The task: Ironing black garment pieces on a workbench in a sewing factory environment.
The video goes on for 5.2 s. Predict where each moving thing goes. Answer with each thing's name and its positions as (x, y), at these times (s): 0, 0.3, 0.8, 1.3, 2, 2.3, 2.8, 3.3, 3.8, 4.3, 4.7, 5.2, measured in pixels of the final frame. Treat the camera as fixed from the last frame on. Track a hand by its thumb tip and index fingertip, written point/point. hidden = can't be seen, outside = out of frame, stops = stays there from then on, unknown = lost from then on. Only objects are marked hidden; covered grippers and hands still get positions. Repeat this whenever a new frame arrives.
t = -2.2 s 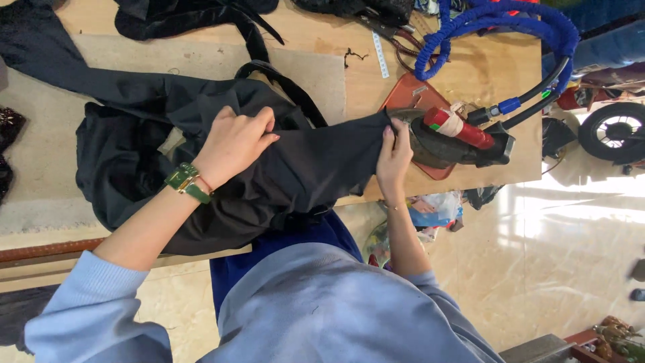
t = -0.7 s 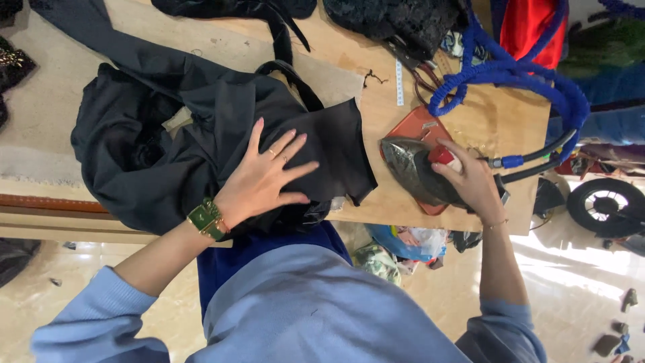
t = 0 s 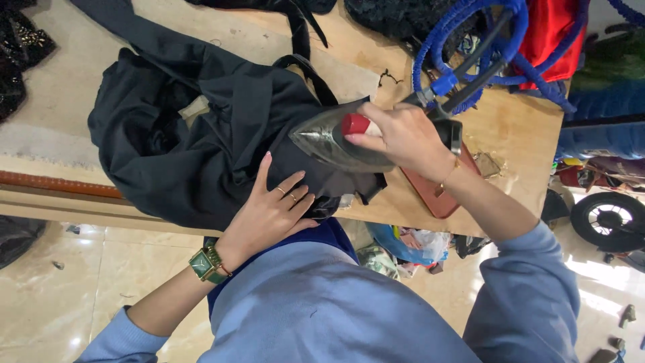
steam iron with red handle: (365, 139) (370, 162) (355, 145) (352, 137) (330, 145) (341, 141) (368, 148) (365, 147) (438, 162) (448, 162) (451, 163) (461, 175)
small black pressing cloth: (322, 173) (322, 173) (322, 173) (322, 173) (322, 173) (322, 173) (322, 173) (322, 173) (322, 173) (346, 133) (365, 5) (397, 13)
left hand: (320, 220)/(313, 197) (297, 216)/(293, 202) (292, 205)/(291, 196) (288, 200)/(286, 195) (274, 198)/(274, 192) (265, 202)/(267, 197) (288, 200)/(287, 195) (286, 204)/(286, 193) (289, 192)/(290, 185) (338, 75)/(322, 84) (337, 60)/(335, 59) (313, 186)/(330, 150)
right hand: (350, 142)/(363, 122) (359, 164)/(372, 144) (344, 148)/(358, 129) (344, 140)/(356, 121) (322, 153)/(333, 127) (331, 147)/(344, 123) (358, 147)/(370, 128) (355, 149)/(367, 127) (428, 156)/(437, 141) (447, 152)/(455, 144) (462, 167)/(490, 146) (475, 196)/(503, 164)

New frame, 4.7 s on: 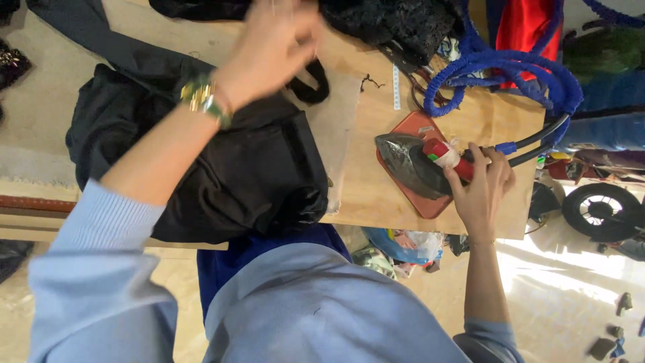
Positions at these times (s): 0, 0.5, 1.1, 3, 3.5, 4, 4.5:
black garment: (202, 166) (202, 166) (190, 137) hidden hidden hidden (116, 125)
steam iron with red handle: (433, 166) (442, 179) stops
small black pressing cloth: (338, 15) outside stops
left hand: (314, 70)/(312, 69) (297, 195)/(313, 159) (300, 175)/(309, 160) unknown
right hand: (445, 169)/(471, 147) (460, 196)/(485, 165) (458, 196)/(487, 164) unknown

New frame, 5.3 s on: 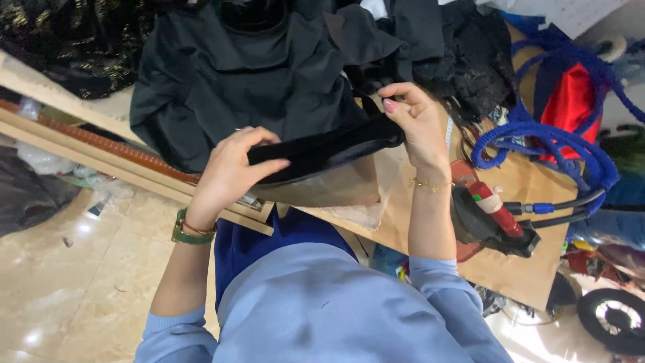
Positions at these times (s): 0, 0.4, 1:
left hand: (286, 164)/(282, 139) (266, 148)/(277, 153) (266, 147)/(281, 146)
right hand: (384, 105)/(384, 92) (386, 118)/(384, 109) (393, 120)/(395, 108)

